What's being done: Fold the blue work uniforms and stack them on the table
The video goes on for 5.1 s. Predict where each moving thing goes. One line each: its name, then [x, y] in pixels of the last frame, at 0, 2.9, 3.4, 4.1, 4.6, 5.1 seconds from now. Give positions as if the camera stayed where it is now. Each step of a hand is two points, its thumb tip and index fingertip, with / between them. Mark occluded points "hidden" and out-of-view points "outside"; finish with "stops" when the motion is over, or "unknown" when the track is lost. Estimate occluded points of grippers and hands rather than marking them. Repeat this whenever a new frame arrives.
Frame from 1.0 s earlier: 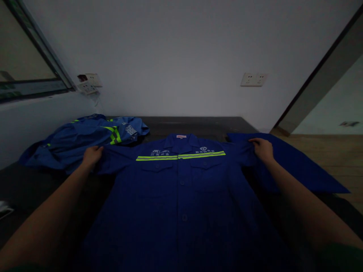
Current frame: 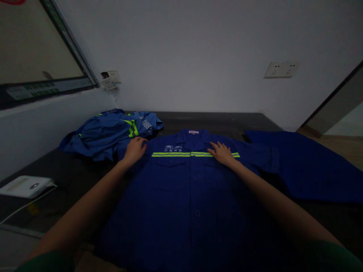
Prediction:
dark blue work shirt with reflective stripes: [194, 191] [197, 209] [194, 199] [211, 221] [216, 203] [218, 202]
left hand: [146, 146]/[147, 141] outside outside outside outside outside
right hand: [208, 150]/[211, 143] outside/[263, 253] [137, 163]/[137, 152] [195, 141]/[195, 135] [206, 157]/[202, 147] [203, 157]/[201, 151]

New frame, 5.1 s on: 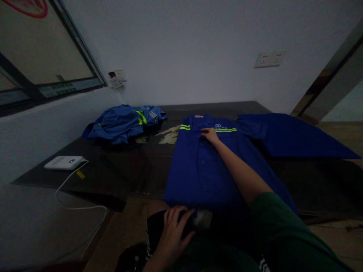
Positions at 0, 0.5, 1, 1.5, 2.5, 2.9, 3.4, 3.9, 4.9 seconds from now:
dark blue work shirt with reflective stripes: [214, 162] [213, 162] [208, 162] [208, 152] [206, 152] [207, 154] [208, 156] stops
left hand: [185, 231]/[193, 213] [194, 181]/[197, 167] [187, 133]/[191, 131] [184, 118]/[190, 117] [189, 118]/[188, 120] [193, 123]/[189, 118] [189, 125]/[186, 122] [190, 134]/[192, 129] [196, 123]/[196, 118]
right hand: [202, 135]/[200, 130] [202, 135]/[199, 131] [205, 134]/[201, 131] [205, 136]/[201, 131] [213, 142]/[205, 137] [215, 134]/[206, 132] [214, 135]/[207, 132] [200, 133]/[197, 132] [202, 131]/[201, 127]

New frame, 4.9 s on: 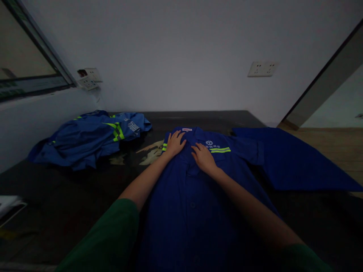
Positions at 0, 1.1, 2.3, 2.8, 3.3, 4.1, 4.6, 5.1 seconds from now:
dark blue work shirt with reflective stripes: [201, 187] [203, 213] [205, 208] [205, 207] [207, 222] [206, 199] [203, 185] [204, 186]
left hand: [186, 141]/[185, 134] outside unknown
right hand: [193, 154]/[192, 148] [175, 169]/[174, 160] [175, 172]/[175, 163] [176, 172]/[175, 163] [195, 198]/[189, 185] [236, 245]/[227, 217] [234, 238]/[229, 214] [234, 237]/[229, 212]

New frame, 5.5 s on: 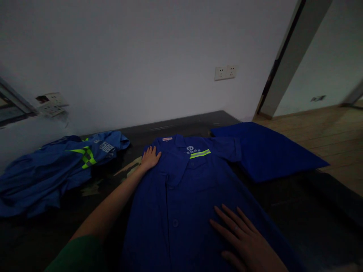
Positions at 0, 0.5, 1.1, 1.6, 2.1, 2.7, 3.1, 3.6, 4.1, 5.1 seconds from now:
dark blue work shirt with reflective stripes: [188, 198] [186, 203] [195, 210] [197, 245] [172, 227] [167, 226] [167, 213] [168, 198] [166, 195] [163, 197]
left hand: [161, 152]/[155, 147] [158, 148]/[150, 143] [234, 159]/[236, 146] [193, 135]/[192, 132] [149, 160]/[145, 149] [147, 169]/[148, 165] [154, 180]/[159, 164] [160, 175]/[165, 166] [159, 174]/[163, 165] [157, 176]/[159, 177]
right hand: [223, 249]/[209, 223] [229, 245]/[215, 221] outside outside outside outside [179, 266]/[173, 268] [167, 147]/[168, 142] [171, 146]/[168, 143] [162, 173]/[159, 170]

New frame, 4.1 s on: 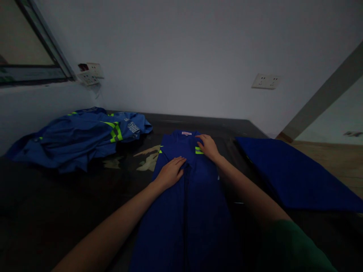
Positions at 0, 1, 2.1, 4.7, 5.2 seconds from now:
dark blue work shirt with reflective stripes: [185, 190] [185, 193] [186, 193] hidden [189, 223]
left hand: [183, 169]/[187, 160] [183, 170]/[184, 171] [184, 171]/[185, 169] unknown
right hand: [198, 144]/[195, 140] [187, 168]/[185, 164] [191, 178]/[187, 165] unknown

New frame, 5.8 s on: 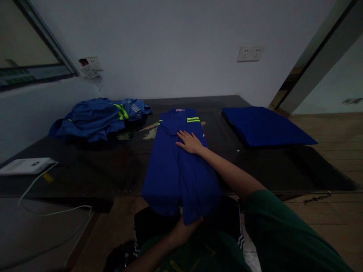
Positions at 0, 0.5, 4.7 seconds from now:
left hand: [204, 217]/[207, 218] [155, 230]/[158, 243] [181, 138]/[182, 132]
right hand: [176, 143]/[177, 133] [194, 166]/[193, 170] unknown

